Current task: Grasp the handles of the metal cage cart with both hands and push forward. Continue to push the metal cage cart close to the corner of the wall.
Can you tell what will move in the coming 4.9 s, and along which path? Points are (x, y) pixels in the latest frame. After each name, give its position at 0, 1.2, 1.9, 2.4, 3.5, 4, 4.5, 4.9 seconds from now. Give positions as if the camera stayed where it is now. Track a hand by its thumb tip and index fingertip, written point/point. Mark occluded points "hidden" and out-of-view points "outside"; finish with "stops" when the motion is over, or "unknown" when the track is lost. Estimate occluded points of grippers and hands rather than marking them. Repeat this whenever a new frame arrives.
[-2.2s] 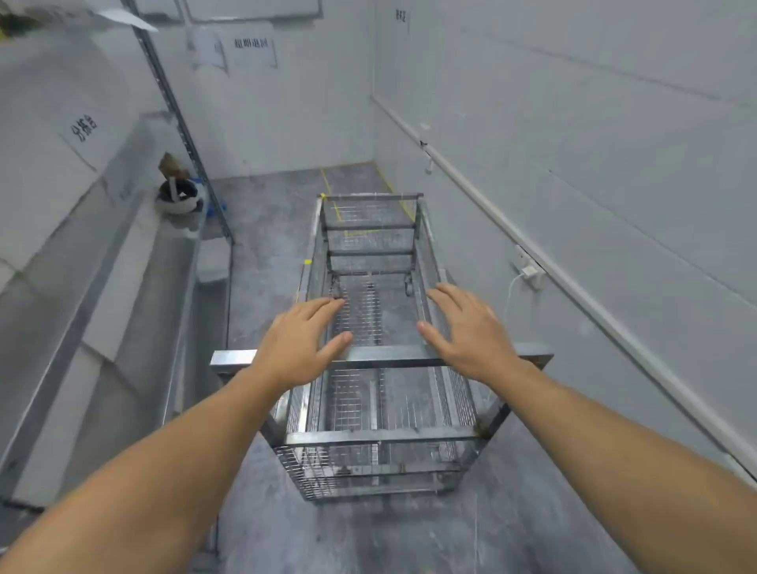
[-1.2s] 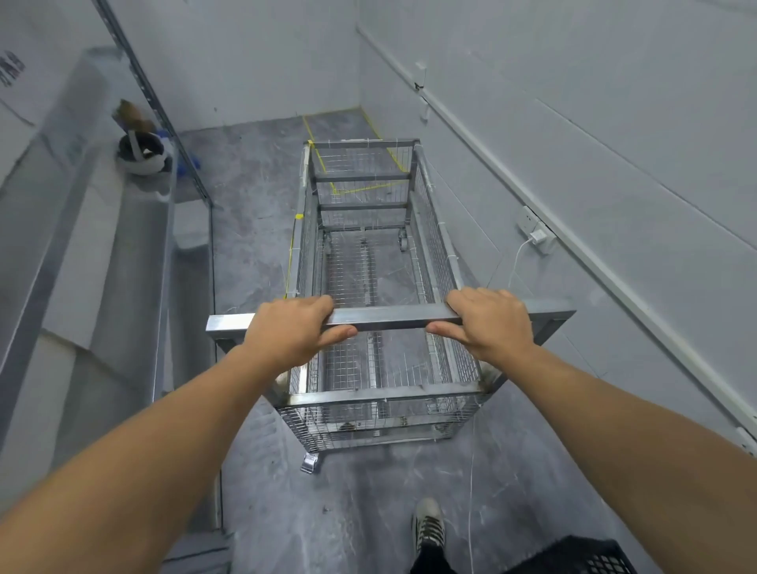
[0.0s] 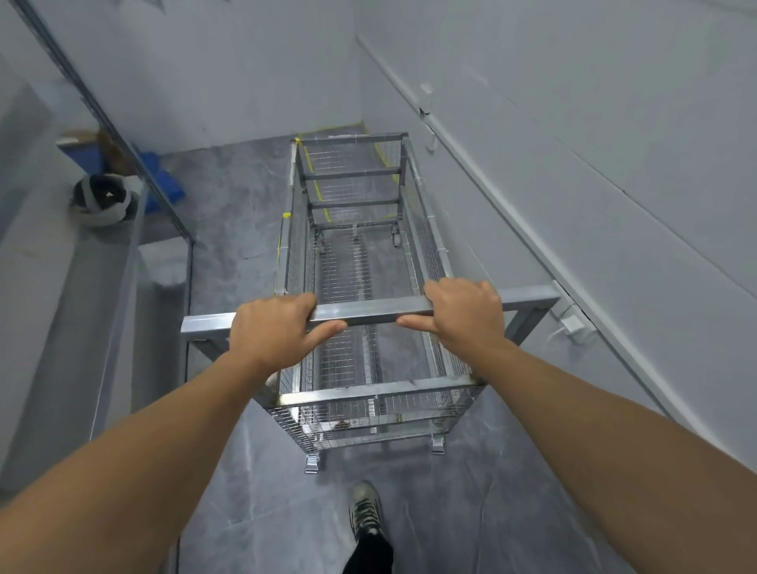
metal cage cart: (363, 284) (357, 106) (344, 57) (353, 34) (347, 12) (333, 9) stops
left hand: (345, 322)/(301, 321) (339, 128)/(318, 134) (340, 71)/(322, 79) (345, 49)/(328, 56) (335, 22)/(320, 32) (328, 19)/(313, 27) stops
right hand: (398, 320)/(440, 308) (375, 128)/(393, 132) (368, 73)/(383, 78) (370, 48)/(383, 53) (355, 23)/(366, 30) (348, 20)/(361, 27) stops

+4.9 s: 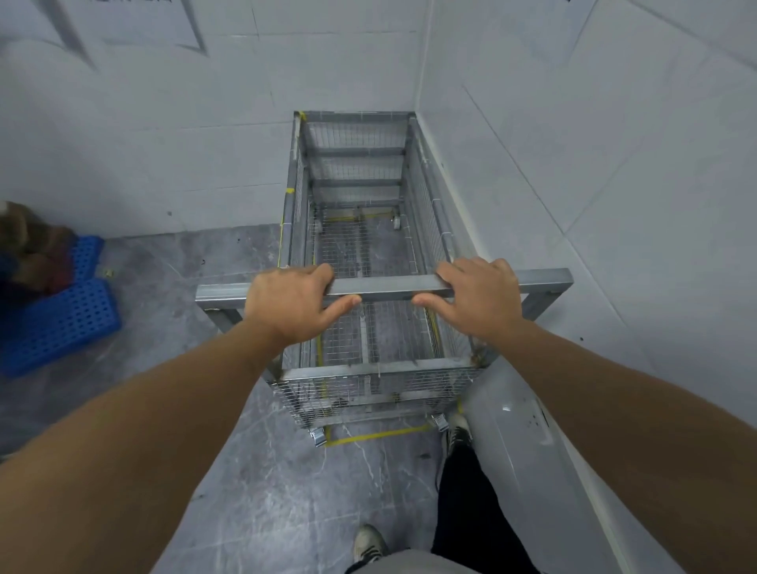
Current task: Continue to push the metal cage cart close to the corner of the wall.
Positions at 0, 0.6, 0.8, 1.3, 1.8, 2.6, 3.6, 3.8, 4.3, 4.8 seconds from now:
metal cage cart: (365, 263) (388, 264) (385, 267) (377, 267) (378, 267) (380, 264) (335, 261) (341, 263) (342, 261) (349, 263)
left hand: (358, 294)/(318, 291) (374, 293)/(332, 290) (364, 294)/(323, 291) (358, 295)/(319, 291) (358, 297)/(318, 293) (357, 295)/(316, 292) (307, 299)/(270, 289) stops
right hand: (416, 292)/(447, 284) (429, 291)/(459, 283) (422, 293)/(450, 283) (415, 294)/(443, 282) (416, 293)/(443, 285) (415, 291)/(446, 283) (351, 294)/(387, 285) stops

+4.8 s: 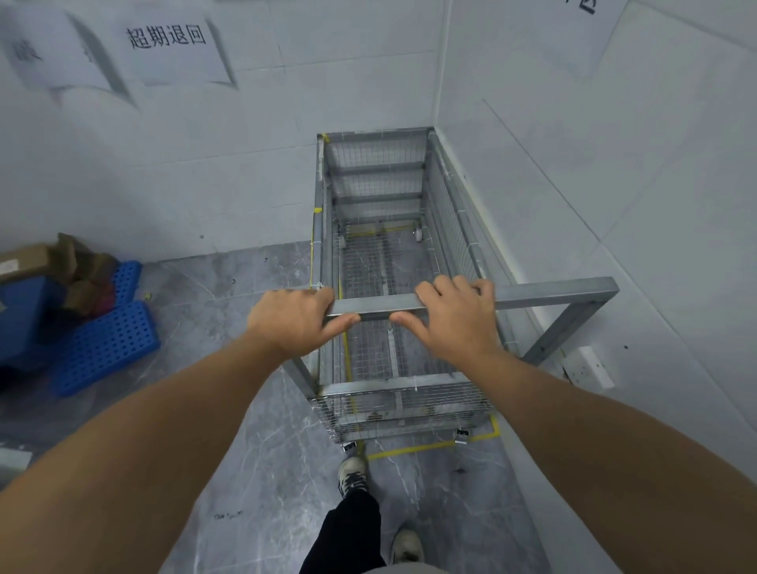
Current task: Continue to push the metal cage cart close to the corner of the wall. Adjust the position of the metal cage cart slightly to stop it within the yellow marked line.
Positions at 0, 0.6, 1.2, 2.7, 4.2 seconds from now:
metal cage cart: (390, 281) (361, 289) (315, 283) (387, 270) (469, 256)
left hand: (356, 314)/(320, 310) (350, 315)/(320, 310) (308, 319)/(328, 293) (386, 306)/(396, 284) (423, 268)/(400, 297)
right hand: (396, 309)/(429, 301) (396, 309)/(429, 302) (398, 294)/(427, 289) (476, 269)/(487, 275) (530, 251)/(538, 272)

